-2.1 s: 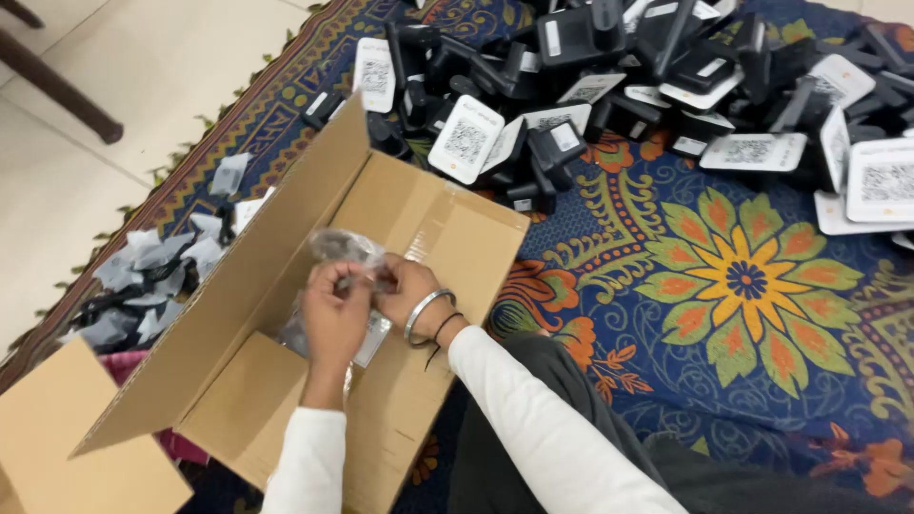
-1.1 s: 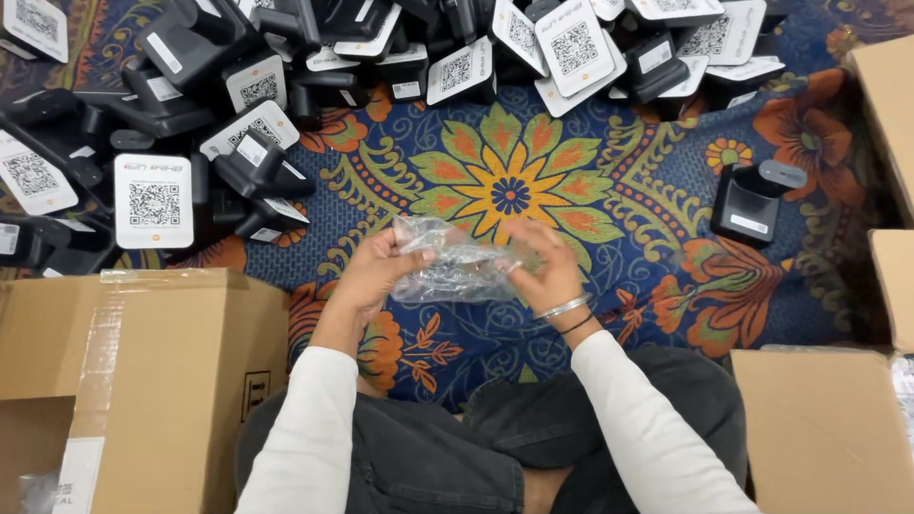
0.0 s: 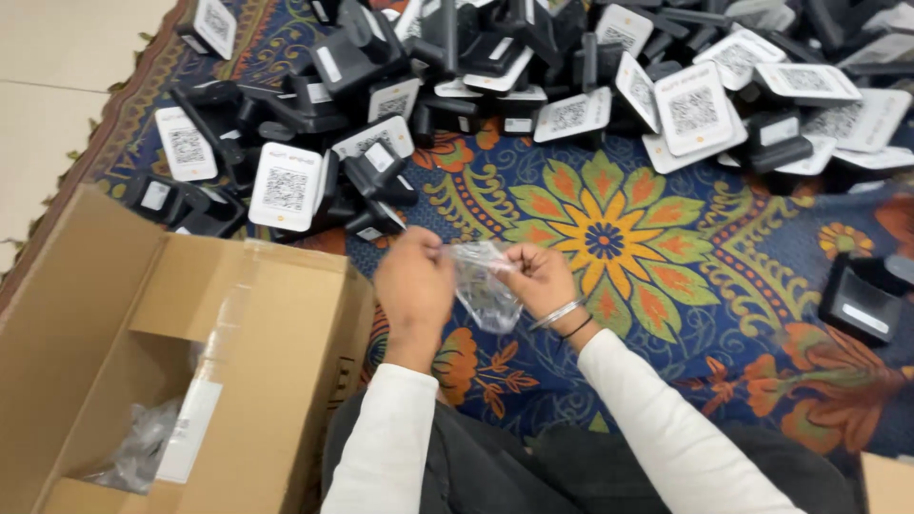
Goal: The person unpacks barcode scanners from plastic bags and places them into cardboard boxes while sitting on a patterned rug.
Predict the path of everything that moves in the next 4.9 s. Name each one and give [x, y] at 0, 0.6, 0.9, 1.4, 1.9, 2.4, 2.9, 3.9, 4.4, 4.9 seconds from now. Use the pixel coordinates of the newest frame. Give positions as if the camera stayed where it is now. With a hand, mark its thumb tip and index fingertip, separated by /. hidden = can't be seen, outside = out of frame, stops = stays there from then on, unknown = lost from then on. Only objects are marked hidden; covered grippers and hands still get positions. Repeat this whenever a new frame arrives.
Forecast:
clear plastic bag: [483, 283] [371, 252] [390, 265] [512, 302] [536, 306] [516, 252] [586, 276] [541, 276] [588, 287] [564, 284]
black stand with white QR panel: [378, 171] [378, 169] [422, 187] [669, 295] [643, 302] [556, 329] [598, 278] [550, 286] [595, 278] [573, 276]
left hand: [445, 251]/[434, 246] [331, 231]/[337, 219] [366, 225]/[373, 234] [542, 266]/[517, 267] [537, 269]/[539, 267] [545, 269]/[547, 280] [584, 327]/[576, 328] [596, 301]/[589, 304] [568, 283]/[552, 292] [504, 246]/[512, 240]
right hand: [496, 271]/[499, 267] [400, 208]/[406, 177] [446, 200]/[456, 182] [699, 316]/[651, 305] [658, 313]/[614, 304] [557, 324]/[558, 326] [598, 311]/[592, 294] [572, 314]/[574, 300] [590, 308]/[587, 300] [589, 321]/[584, 300]

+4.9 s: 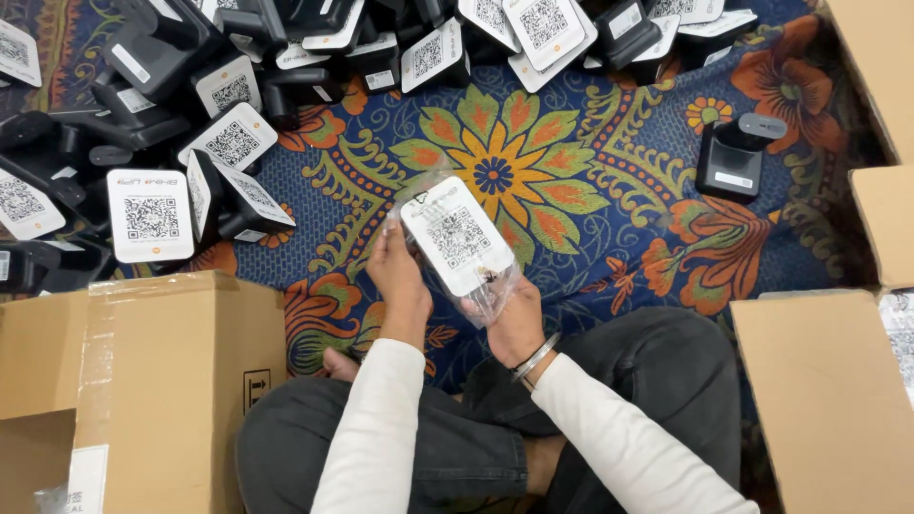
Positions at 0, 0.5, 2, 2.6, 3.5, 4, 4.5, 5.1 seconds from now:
clear plastic bag: [460, 246] [458, 224] [435, 260] [442, 264] [466, 282] [459, 251] [508, 242] outside
black stand with white QR panel: [457, 237] [464, 227] [398, 240] [409, 235] [464, 258] [465, 240] [508, 242] outside
left hand: [392, 223]/[402, 215] [523, 274]/[510, 262] [400, 248]/[407, 243] [408, 252]/[414, 242] [451, 307]/[436, 289] [435, 260]/[407, 271] [496, 263]/[514, 259] outside
right hand: [489, 276]/[481, 257] [501, 264]/[490, 260] [524, 265]/[526, 259] [483, 279]/[482, 274] [476, 285]/[497, 264] [479, 252]/[488, 232] [551, 303]/[550, 277] outside

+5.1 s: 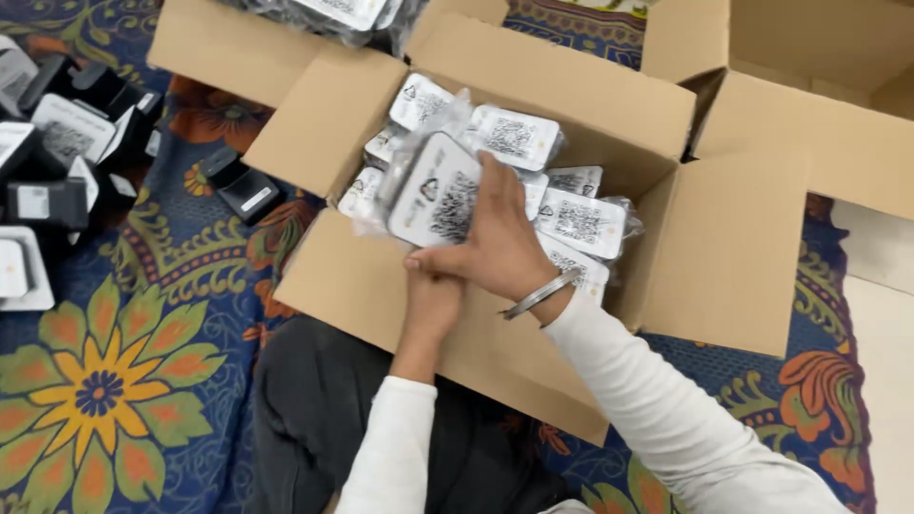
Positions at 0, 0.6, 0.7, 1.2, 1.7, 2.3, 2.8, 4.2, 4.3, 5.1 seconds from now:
clear plastic bag: [426, 183] [561, 165] [554, 167] [563, 163] hidden hidden hidden hidden hidden hidden
black stand with white QR panel: [434, 191] [563, 168] [557, 169] [563, 164] hidden hidden hidden hidden hidden hidden
left hand: [460, 260]/[463, 262] [547, 273]/[513, 213] [544, 272]/[509, 217] [523, 259]/[501, 220] outside outside outside outside outside outside
right hand: [415, 262]/[486, 152] [553, 215]/[584, 136] [550, 220]/[575, 148] [558, 204]/[568, 166] [185, 436]/[214, 412] outside outside [166, 484]/[186, 469] outside/[180, 495] outside

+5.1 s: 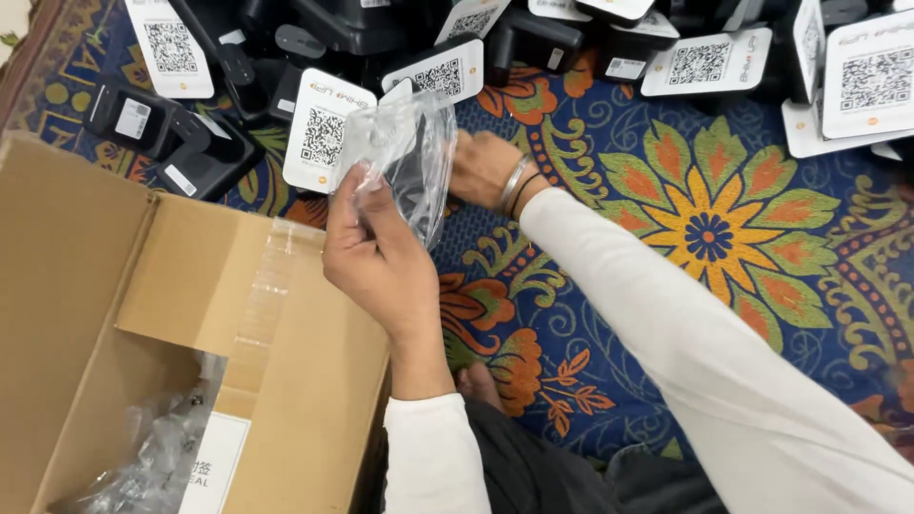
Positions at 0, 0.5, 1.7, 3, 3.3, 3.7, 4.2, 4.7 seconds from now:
clear plastic bag: [404, 160] [538, 256] [664, 322] [719, 334] [693, 336] [671, 330] [676, 320] [670, 323]
black stand with white QR panel: [426, 164] [632, 325] [642, 323] [645, 274] [635, 275] [613, 270] [611, 265] [633, 287]
left hand: [370, 180]/[365, 163] [573, 236]/[573, 217] [760, 397]/[755, 382] [716, 339]/[706, 316] [675, 313]/[670, 307] [659, 306]/[655, 292] [667, 327]/[660, 316] [648, 322]/[633, 305]
right hand: [455, 176]/[445, 168] [670, 356]/[687, 328] [700, 360]/[691, 348] [762, 357]/[741, 313] [732, 375]/[713, 358] [758, 391]/[762, 381] [736, 350]/[707, 352] [691, 337]/[720, 297]

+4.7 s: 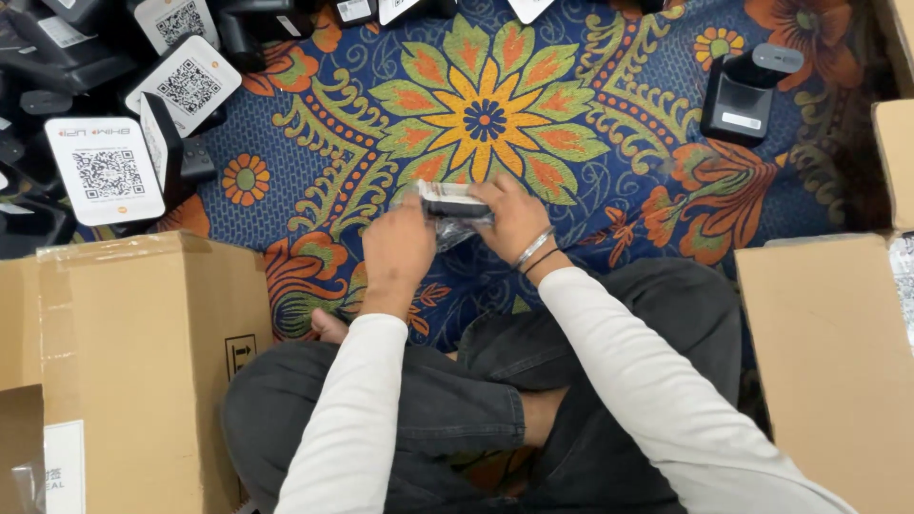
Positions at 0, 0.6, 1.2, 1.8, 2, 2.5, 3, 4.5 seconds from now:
clear plastic bag: [451, 217] [449, 208] [454, 170] outside outside outside [903, 239] hidden
black stand with white QR panel: [456, 203] [449, 194] [457, 171] outside outside outside [903, 239] hidden
left hand: [435, 225]/[416, 216] [425, 212]/[407, 205] [454, 189]/[445, 160] outside/[905, 204] outside outside/[896, 202] outside [5, 379]/[35, 376]
right hand: [475, 222]/[475, 175] [466, 222]/[491, 145] [517, 242]/[561, 177] outside outside outside outside [87, 419]/[63, 348]

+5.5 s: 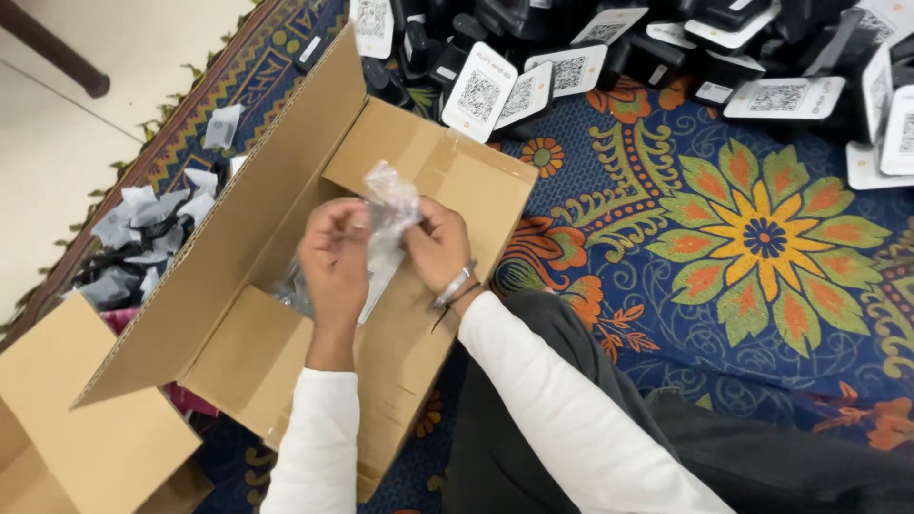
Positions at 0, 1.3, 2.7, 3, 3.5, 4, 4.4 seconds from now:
clear plastic bag: [388, 203] [736, 299] [755, 273] [760, 222] [549, 145] [621, 142] [702, 223]
black stand with white QR panel: [526, 94] [526, 94] [526, 94] [526, 94] [522, 117] [682, 186] [760, 302]
left hand: [380, 222]/[377, 220] [738, 298]/[732, 289] [726, 290]/[733, 281] [688, 212]/[693, 202] [552, 145]/[545, 142] [647, 143]/[630, 98] [729, 243]/[697, 236]
right hand: [403, 229]/[388, 208] [750, 315]/[750, 308] [802, 319]/[849, 315] [737, 267]/[745, 261] [549, 89]/[564, 101] [726, 195]/[729, 180] [837, 362]/[803, 333]

